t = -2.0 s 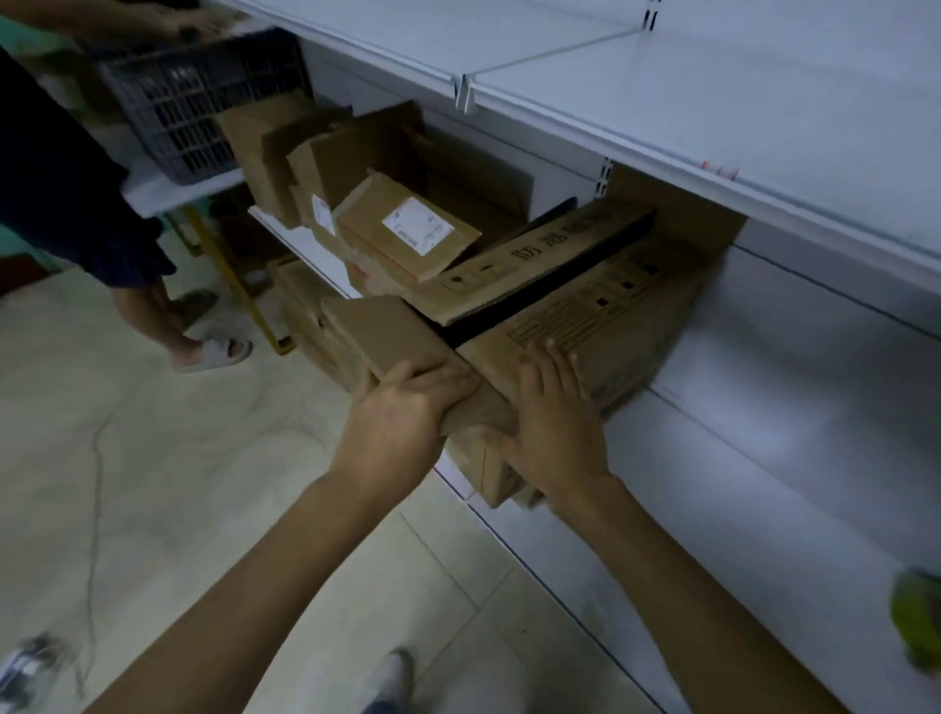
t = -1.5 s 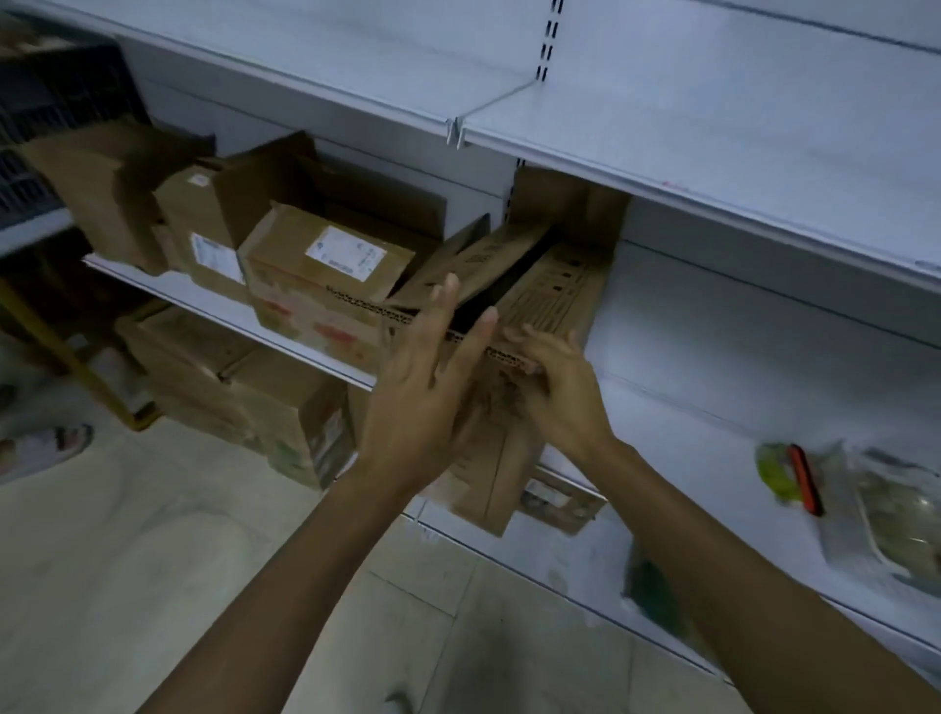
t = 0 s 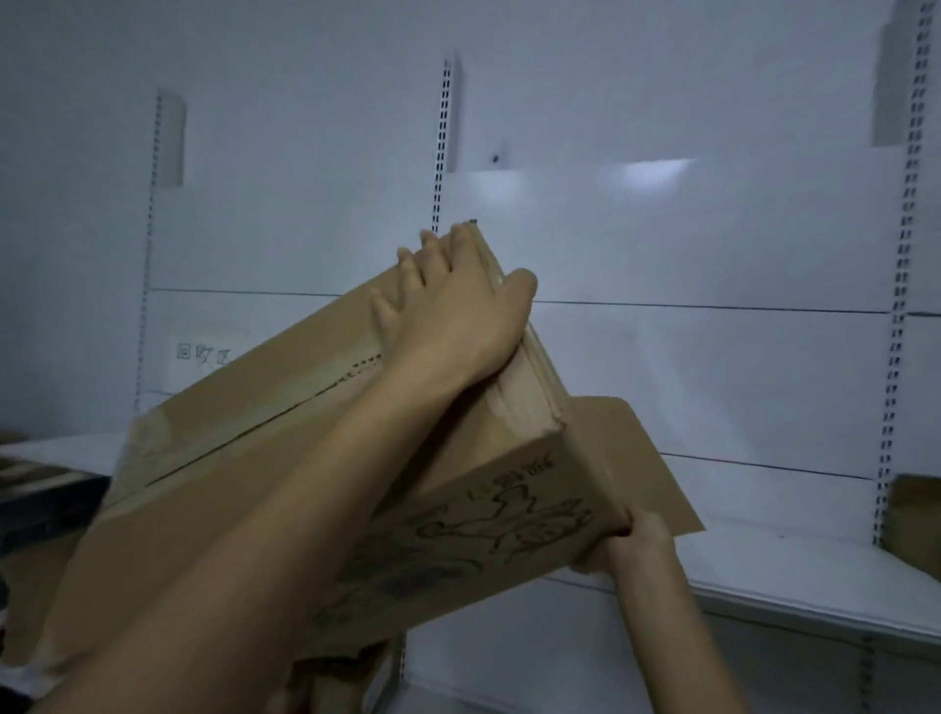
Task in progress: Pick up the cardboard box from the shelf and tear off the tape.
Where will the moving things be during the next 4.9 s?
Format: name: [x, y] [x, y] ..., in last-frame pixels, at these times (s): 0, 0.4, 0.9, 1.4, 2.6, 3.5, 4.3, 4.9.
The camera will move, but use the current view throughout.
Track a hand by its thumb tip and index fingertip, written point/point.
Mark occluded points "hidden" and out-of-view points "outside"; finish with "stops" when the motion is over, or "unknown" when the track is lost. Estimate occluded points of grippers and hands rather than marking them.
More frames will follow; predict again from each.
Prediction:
brown printed cardboard box: [353, 471] [371, 341] [391, 474] [374, 479] [368, 463] [369, 458] stops
clear packing tape strip: [279, 412] [279, 412] [279, 412] [279, 412] [329, 453] [355, 455] [346, 448] [349, 444]
left hand: [513, 273]/[457, 215] [622, 248]/[587, 152] [532, 584]/[539, 524] [272, 488]/[218, 466] [328, 450]/[342, 439] [355, 431]/[367, 434] [353, 435]/[361, 427] [364, 430]/[371, 440]
right hand: [611, 513]/[600, 502] [602, 428]/[567, 432] [414, 502]/[438, 425] [416, 452]/[439, 420] [316, 402]/[335, 403] [316, 410]/[339, 404] stops

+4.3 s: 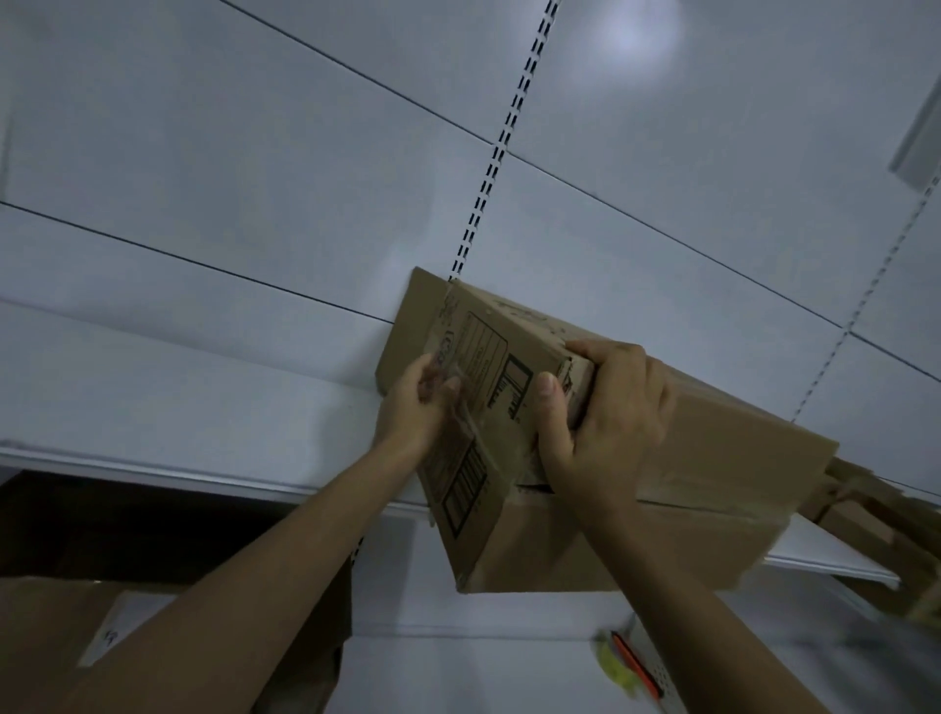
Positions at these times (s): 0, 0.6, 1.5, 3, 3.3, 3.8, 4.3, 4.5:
brown printed cardboard box: [581, 449] [591, 449] [598, 451] [598, 465] [603, 461] [616, 458] stops
clear packing tape strip: [456, 400] [450, 393] [449, 394] outside [501, 631] [540, 490] [506, 447] [472, 432]
left hand: [454, 375]/[445, 355] [447, 361]/[448, 377] [453, 391]/[447, 355] outside [421, 627]/[417, 582] [535, 535]/[542, 482] [470, 458]/[447, 394] [445, 399]/[453, 376]
right hand: [558, 364]/[572, 352] [552, 368]/[570, 351] [554, 365]/[571, 351] [557, 367]/[577, 357] [547, 370]/[578, 336] [596, 556]/[582, 497] [550, 472]/[547, 483] [469, 468]/[489, 487]

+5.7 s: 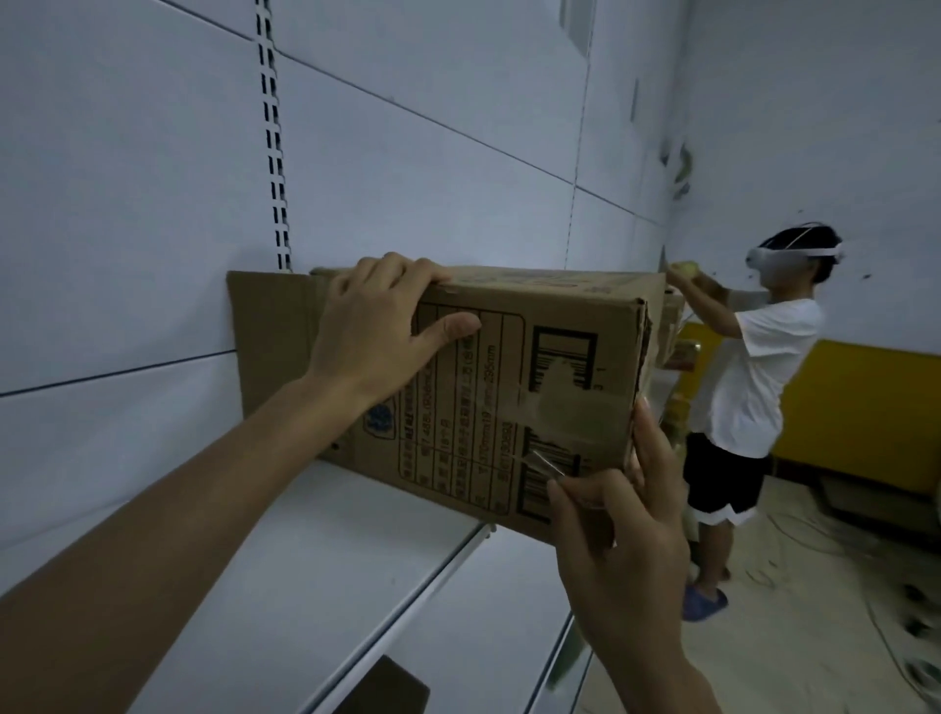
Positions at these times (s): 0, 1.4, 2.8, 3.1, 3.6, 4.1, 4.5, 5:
brown printed cardboard box: [470, 390] [690, 404] [912, 487] [791, 452] [582, 418] [550, 422] [612, 402] [635, 406]
clear packing tape strip: [559, 442] [881, 401] [810, 425] [742, 402] [666, 391] [627, 392] [644, 386] [655, 387]
left hand: [478, 310]/[445, 277] [824, 238]/[734, 272] unknown
right hand: [544, 491]/[561, 506] [921, 419]/[921, 419] [828, 422]/[853, 438] [760, 393]/[776, 405] [678, 411]/[685, 405] [637, 400]/[624, 390] [668, 403]/[645, 418] [659, 428]/[657, 418]

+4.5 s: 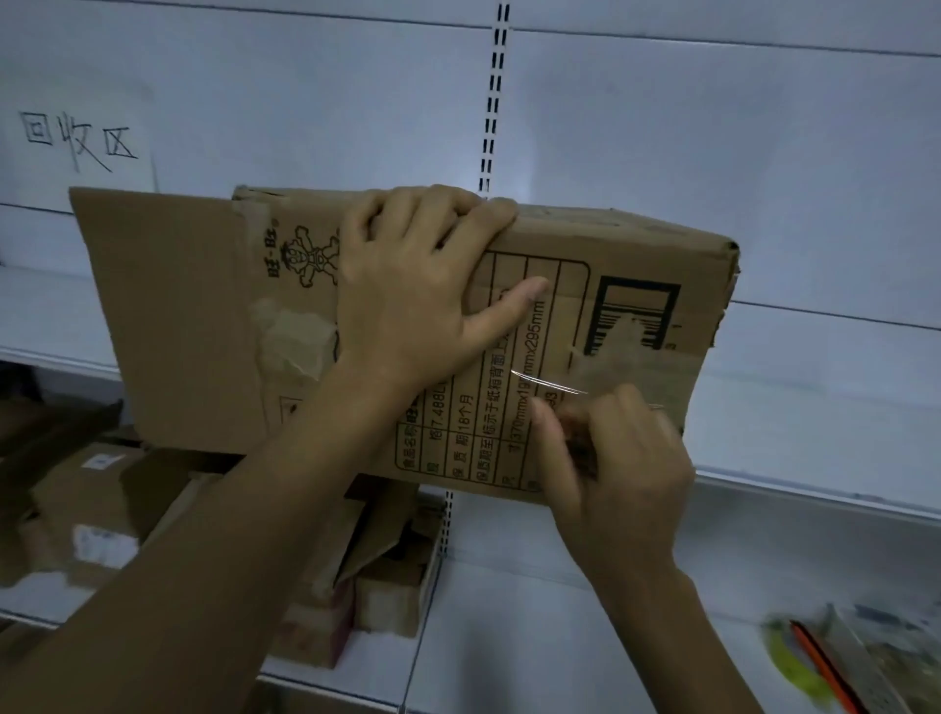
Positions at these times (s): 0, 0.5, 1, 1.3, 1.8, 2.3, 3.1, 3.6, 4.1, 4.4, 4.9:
brown printed cardboard box: [434, 336] [436, 344] [414, 332] [394, 327] [371, 326] [341, 323] [334, 323] [401, 322] [491, 341] [511, 347] [507, 352]
clear packing tape strip: [581, 383] [601, 395] [572, 384] [557, 368] [537, 363] [553, 358] [682, 428] [670, 416] [690, 401] [703, 402] [692, 395]
left hand: [534, 263]/[495, 206] [529, 268]/[487, 211] [537, 261]/[498, 209] [522, 243]/[497, 195] [523, 234]/[491, 199] [515, 235]/[486, 207] [513, 241]/[486, 212] [602, 274]/[595, 217] [670, 282]/[665, 214] [674, 369]/[686, 328] [672, 401]/[658, 407]
right hand: [546, 400]/[556, 422] [556, 442]/[575, 436] [579, 387]/[578, 392] [549, 374]/[556, 371] [521, 362]/[538, 371] [533, 359]/[536, 359] [733, 446]/[719, 434] [712, 427]/[702, 398] [735, 406]/[744, 377] [741, 411]/[692, 400] [726, 385]/[720, 393]

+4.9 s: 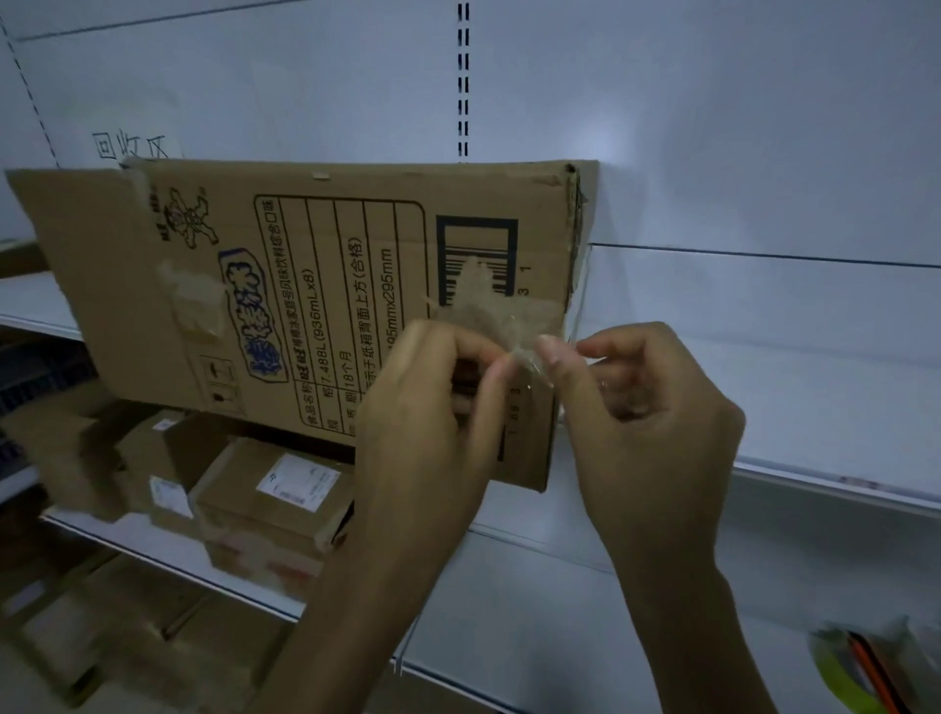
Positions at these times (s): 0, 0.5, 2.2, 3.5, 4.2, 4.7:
brown printed cardboard box: [331, 309] [331, 309] [391, 290] [314, 315] [132, 307] outside
clear packing tape strip: [522, 346] [492, 323] [591, 341] [432, 387] [255, 373] outside
left hand: [511, 354]/[502, 362] [471, 332]/[474, 330] [571, 274]/[519, 193] [408, 381]/[129, 319] [99, 319]/outside outside
right hand: [550, 334]/[574, 346] [493, 365]/[507, 335] [619, 325]/[625, 337] [453, 376]/[440, 388] [276, 353]/[256, 371] [1, 375]/outside

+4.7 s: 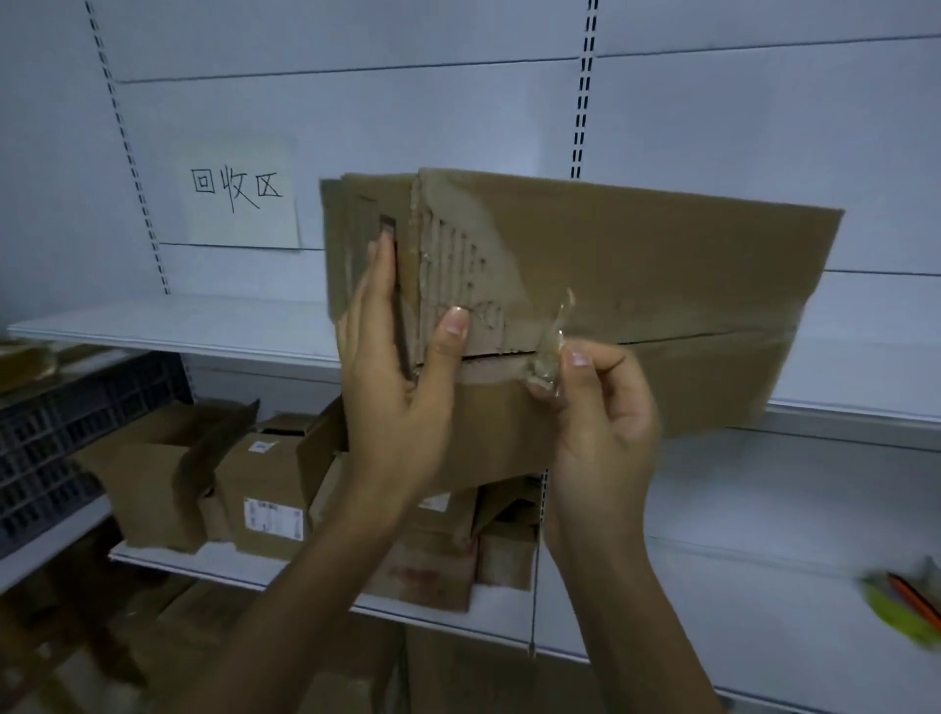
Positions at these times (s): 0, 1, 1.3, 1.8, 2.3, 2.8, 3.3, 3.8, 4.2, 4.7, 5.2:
brown printed cardboard box: [566, 317] [556, 307] [564, 312] [651, 306] [622, 298] [571, 300] [512, 303] [509, 300] [554, 296] [715, 301] [759, 290]
clear packing tape strip: [548, 358] [722, 352] [819, 354] [784, 342] [690, 328] [690, 340] [693, 337] [797, 367] [815, 352] [792, 348] [786, 321]
left hand: [454, 308]/[386, 233] [559, 298]/[476, 243] [569, 295]/[498, 255] [684, 315]/[672, 321] [641, 330]/[637, 314] [620, 227]/[605, 172] [617, 242]/[605, 205] [612, 248]/[599, 206] [614, 246]/[602, 201] [824, 269]/[776, 191] [823, 250]/[756, 200]
right hand: [570, 345]/[551, 364] [738, 360]/[726, 343] [840, 359]/[844, 346] [866, 345]/[819, 338] [711, 363]/[695, 339] [666, 370]/[715, 328] [674, 340]/[722, 326] [818, 377]/[792, 359] [852, 355]/[814, 349] [805, 369]/[806, 328] [812, 326]/[791, 322]

